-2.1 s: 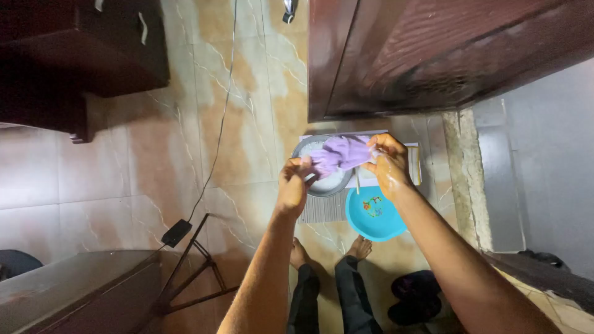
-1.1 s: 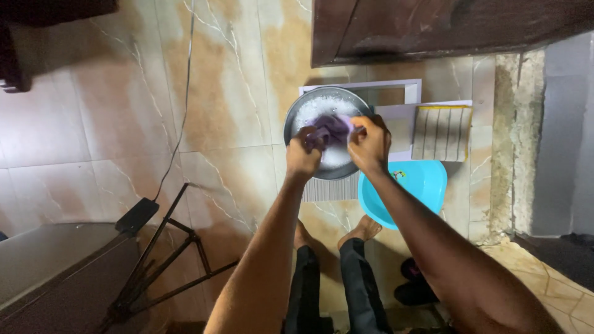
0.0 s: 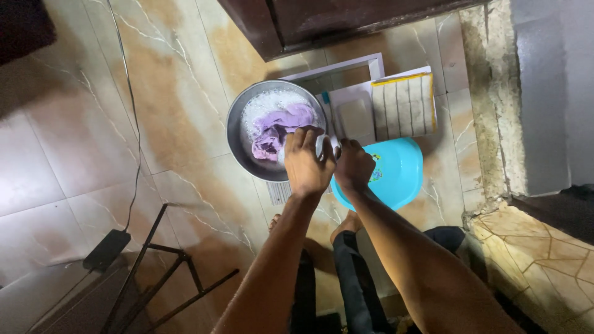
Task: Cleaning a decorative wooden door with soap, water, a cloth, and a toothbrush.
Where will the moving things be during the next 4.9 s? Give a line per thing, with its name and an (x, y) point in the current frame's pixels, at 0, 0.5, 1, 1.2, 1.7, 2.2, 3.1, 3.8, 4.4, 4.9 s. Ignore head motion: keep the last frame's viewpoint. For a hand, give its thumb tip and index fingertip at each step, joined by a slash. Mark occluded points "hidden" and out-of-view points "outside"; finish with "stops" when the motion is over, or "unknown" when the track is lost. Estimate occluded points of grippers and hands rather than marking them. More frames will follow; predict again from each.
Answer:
toothbrush with blue bristles: (332, 123) (334, 130) (355, 48) outside hidden hidden hidden hidden hidden hidden
left hand: (326, 140)/(322, 132) (334, 148)/(328, 135) (380, 65)/(356, 66) unknown
right hand: (337, 148)/(343, 148) (339, 154)/(345, 154) (361, 111)/(371, 105) (404, 64)/(402, 24) unknown

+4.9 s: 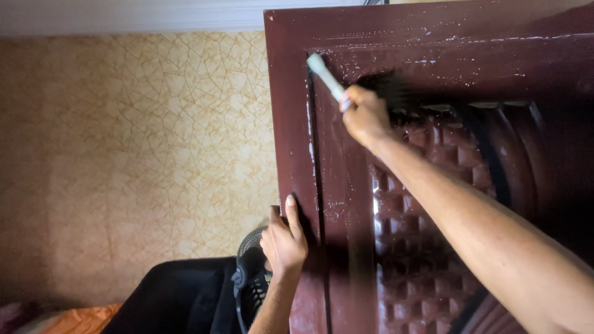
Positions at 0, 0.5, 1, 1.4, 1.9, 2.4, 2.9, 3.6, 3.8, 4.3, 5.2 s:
toothbrush with blue bristles: (334, 85) (340, 78) (329, 90) (333, 134) (323, 131) (322, 110) (321, 94) (326, 109) (333, 143) (332, 128) (330, 101)
right hand: (348, 104)/(342, 106) (348, 99)/(340, 100) (349, 105)/(342, 107) (338, 141)/(338, 159) (327, 137)/(324, 158) (327, 117)/(324, 139) (326, 100)/(322, 121) (330, 113)/(330, 137) (338, 148)/(339, 167) (337, 134)/(336, 156) (338, 109)/(335, 129)

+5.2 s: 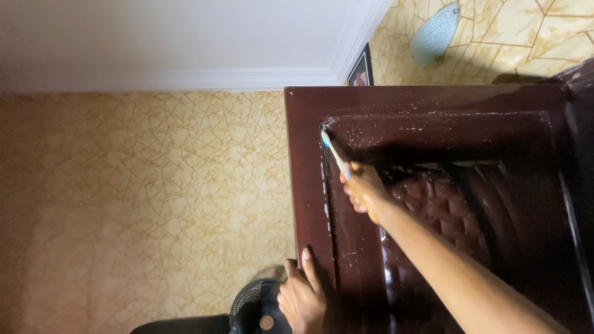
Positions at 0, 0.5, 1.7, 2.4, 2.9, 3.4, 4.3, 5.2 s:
toothbrush with blue bristles: (339, 160) (334, 145) (358, 142) (348, 152) (344, 146) (381, 125) (357, 128) (361, 125)
left hand: (306, 254)/(295, 266) (305, 254)/(296, 267) (297, 256)/(295, 269) (294, 254)/(290, 267) (294, 254)/(289, 266) (294, 254)/(292, 267) (287, 261)/(286, 270) (291, 254)/(288, 266)
right hand: (346, 166)/(344, 183) (340, 154)/(337, 170) (367, 155)/(365, 161) (361, 151)/(364, 161) (361, 147)/(363, 155) (405, 139)/(398, 136) (376, 132)/(373, 130) (376, 141)/(374, 143)

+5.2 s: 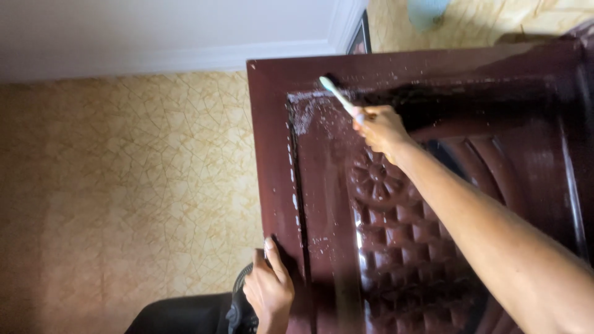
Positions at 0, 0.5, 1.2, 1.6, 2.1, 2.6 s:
toothbrush with blue bristles: (344, 102) (359, 93) (357, 105) (398, 107) (379, 103) (391, 98)
left hand: (268, 241)/(269, 252) (265, 244)/(268, 257) (247, 249)/(251, 255) (241, 247)/(244, 256) (238, 254)/(224, 248) (230, 245)/(228, 258)
right hand: (362, 119)/(359, 121) (362, 113)/(360, 120) (371, 119)/(367, 125) (419, 116)/(411, 115) (399, 113)/(396, 115) (411, 108)/(409, 112)

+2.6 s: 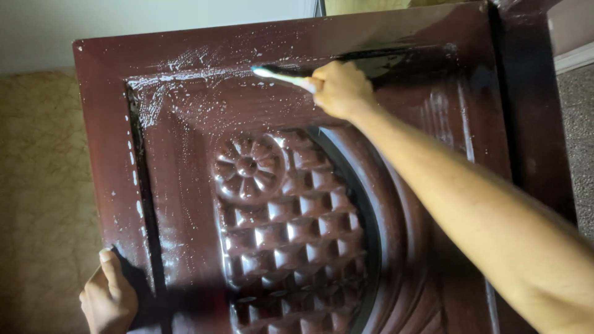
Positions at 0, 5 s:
toothbrush with blue bristles: (291, 80) (448, 68)
left hand: (106, 252)/(121, 264) (93, 267)/(97, 262)
right hand: (315, 91)/(315, 95) (455, 80)/(458, 97)

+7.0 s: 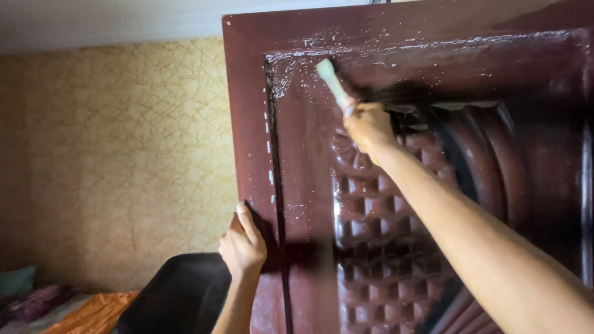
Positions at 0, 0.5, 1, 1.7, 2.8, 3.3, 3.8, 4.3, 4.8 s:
toothbrush with blue bristles: (338, 91) (341, 92) (368, 95) (371, 85) (393, 86) (404, 83) (409, 79) (427, 71) (410, 73)
left hand: (241, 209)/(247, 214) (242, 208)/(249, 213) (239, 207)/(247, 214) (234, 207)/(237, 205) (229, 206)/(237, 221) (227, 206)/(234, 223) stops
right hand: (354, 97)/(353, 125) (350, 109)/(355, 121) (382, 100)/(397, 114) (387, 89)/(402, 97) (411, 78)/(422, 89) (424, 75)/(430, 84) (425, 79)/(435, 88) (444, 69)/(458, 74) (428, 72)/(443, 71)

